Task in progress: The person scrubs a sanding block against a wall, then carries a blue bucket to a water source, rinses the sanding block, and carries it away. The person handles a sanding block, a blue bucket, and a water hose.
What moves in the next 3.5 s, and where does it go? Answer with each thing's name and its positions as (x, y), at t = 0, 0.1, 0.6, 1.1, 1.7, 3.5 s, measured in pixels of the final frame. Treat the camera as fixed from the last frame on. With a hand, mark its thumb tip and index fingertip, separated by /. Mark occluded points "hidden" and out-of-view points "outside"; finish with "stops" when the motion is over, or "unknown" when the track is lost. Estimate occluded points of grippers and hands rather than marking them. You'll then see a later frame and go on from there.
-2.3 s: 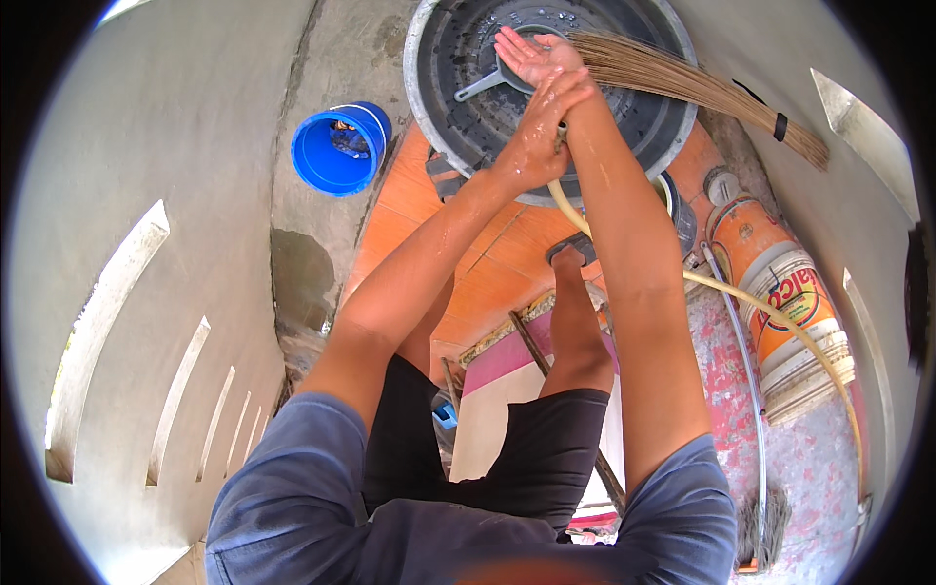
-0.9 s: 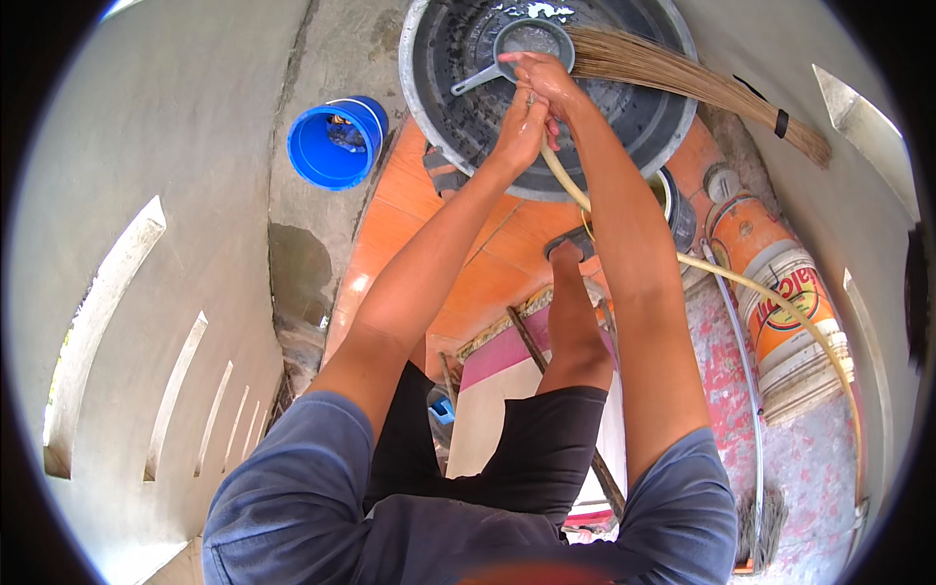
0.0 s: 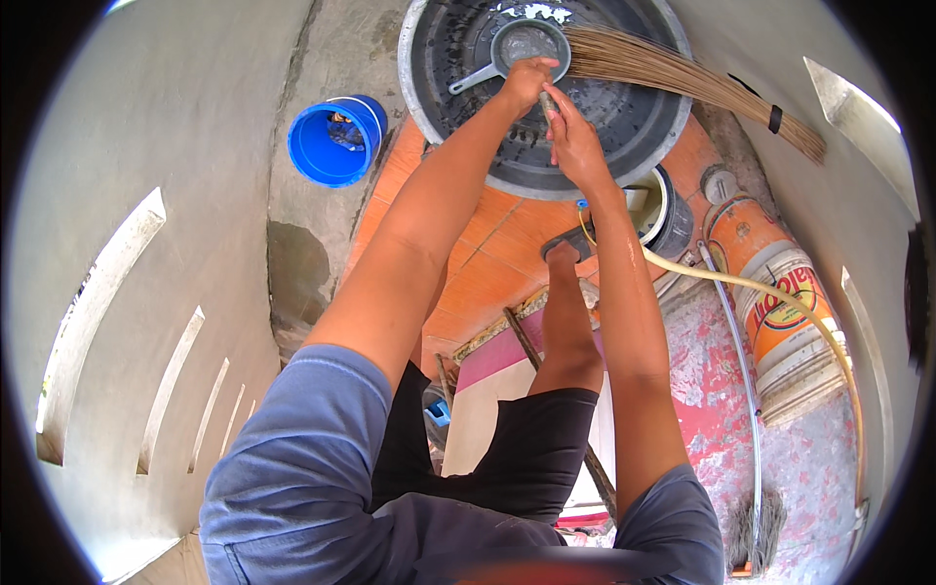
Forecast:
yellow water hose: (702, 273) (704, 277) (719, 285) (742, 275) (748, 259) (723, 276)
left hand: (552, 62)/(558, 72) (554, 67)/(562, 71) (536, 79)/(554, 90) (562, 92)/(576, 103) (548, 79)/(556, 90) (530, 100)/(535, 113)
right hand: (550, 115)/(545, 92) (553, 116)/(547, 95) (557, 109)/(562, 105) (570, 119)/(575, 101) (728, 227)/(749, 215) unknown

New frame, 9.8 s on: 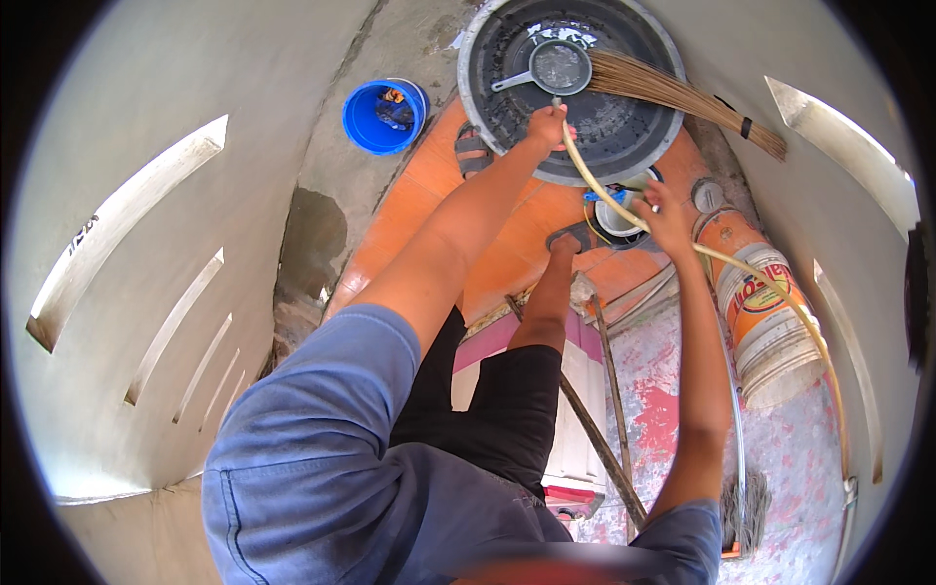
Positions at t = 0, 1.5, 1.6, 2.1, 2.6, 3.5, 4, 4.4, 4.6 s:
yellow water hose: (711, 253) (728, 252) (729, 253) (754, 248) (771, 244) (761, 226) stops
gray plastic water dipper: (559, 67) (559, 67) (559, 67) (559, 67) (559, 67) (559, 67) (547, 63) (547, 77) (538, 90)
blue and black cloth rag: (395, 111) (393, 111) (393, 110) (388, 126) (370, 131) (586, 181) (580, 213) (575, 209) (578, 216)
left hand: (565, 106)/(567, 117) (401, 121)/(398, 101) (401, 121)/(399, 102) (384, 130)/(375, 121) (362, 134)/(353, 130) (525, 67)/(505, 53) (525, 73)/(503, 72) (519, 87)/(515, 94) (508, 103)/(505, 114)
right hand: (641, 201)/(654, 180) (588, 114)/(597, 115) (588, 113)/(597, 114) (643, 128)/(651, 132) (704, 144)/(710, 148) (610, 171)/(593, 159) (613, 204)/(594, 192) (605, 195)/(585, 185) (605, 199)/(588, 193)

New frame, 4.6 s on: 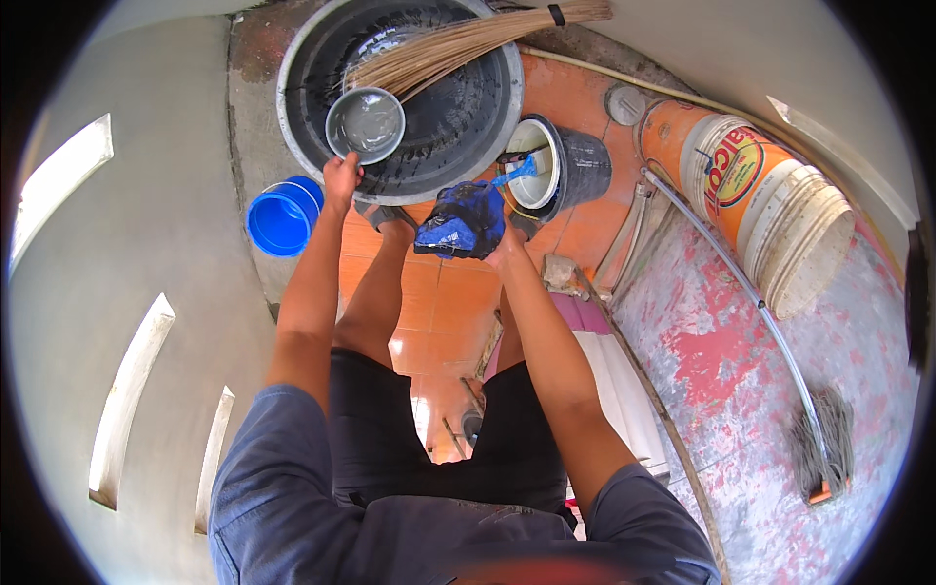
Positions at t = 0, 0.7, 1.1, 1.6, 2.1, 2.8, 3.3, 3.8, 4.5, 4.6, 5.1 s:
gray plastic water dipper: (364, 126) (340, 195) (310, 312) (168, 397) (158, 475) (259, 566) (313, 556) (346, 564) (379, 550) (385, 547) (403, 545)
blue and black cloth rag: (461, 221) (477, 239) (284, 259) (198, 312) (175, 402) (248, 493) (297, 491) (335, 524) (376, 541) (384, 539) (402, 539)
left hand: (354, 153)/(359, 164) (338, 232)/(344, 243) (313, 320)/(318, 333) (218, 420)/(232, 426) (213, 480)/(237, 480) (282, 543)/(297, 538) (329, 541)/(335, 531) (353, 548)/(356, 544) (385, 539)/(386, 537) (392, 537)/(392, 535) (408, 538)/(409, 536)
right hand: (472, 188)/(453, 193) (503, 204)/(468, 196) (284, 227)/(307, 190) (197, 310)/(195, 263) (151, 410)/(140, 362) (262, 498)/(242, 487) (301, 499)/(287, 488) (335, 524)/(334, 523) (363, 562)/(364, 558) (352, 571)/(354, 567) (315, 462)/(315, 452)

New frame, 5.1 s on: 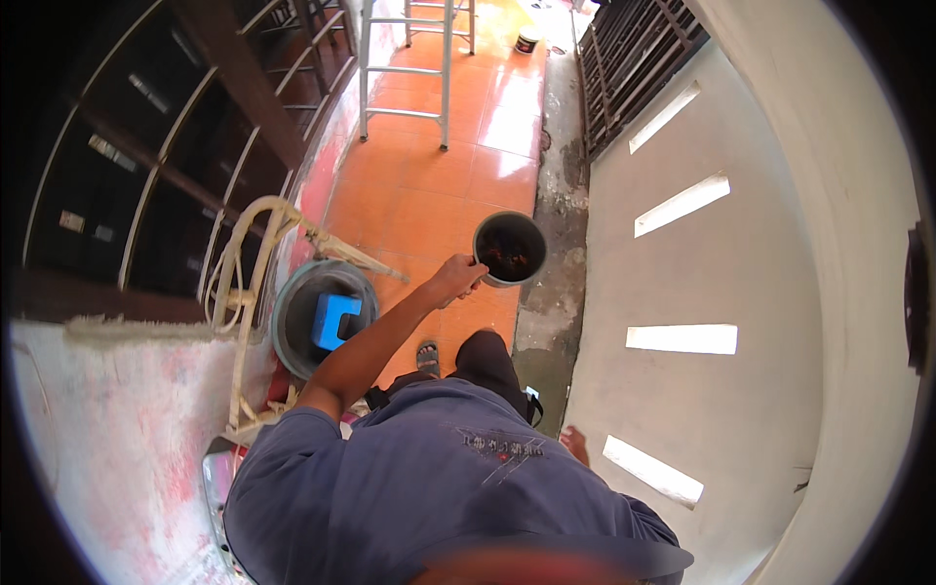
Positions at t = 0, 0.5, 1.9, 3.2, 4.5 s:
gray plastic water dipper: (509, 249) (544, 119) outside outside outside
blue and black cloth rag: (506, 253) (543, 122) (569, 1) outside outside
left hand: (487, 267)/(482, 276) (525, 130)/(522, 139) outside outside outside
right hand: (574, 421)/(567, 426) (606, 273)/(603, 277) (570, 1)/outside outside outside

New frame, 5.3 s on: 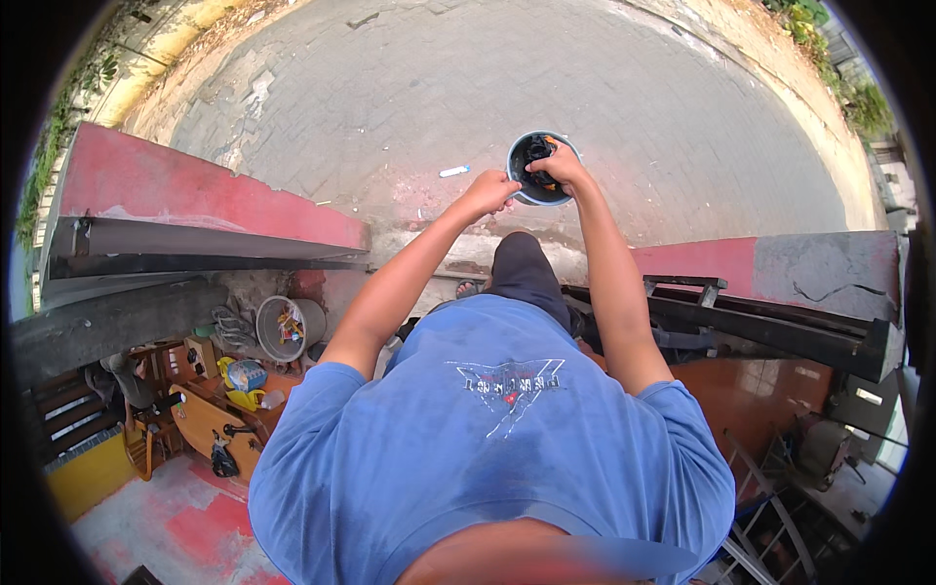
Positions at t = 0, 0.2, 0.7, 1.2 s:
gray plastic water dipper: (543, 168) (561, 155) (627, 131) (680, 144)
blue and black cloth rag: (540, 159) (561, 149) (623, 132) (682, 144)
left hand: (519, 185)/(513, 195) (537, 168)/(531, 178) (601, 134)/(593, 139) (659, 136)/(652, 138)
right hand: (529, 170)/(531, 152) (552, 153)/(553, 139) (617, 131)/(618, 127) (678, 131)/(680, 135)

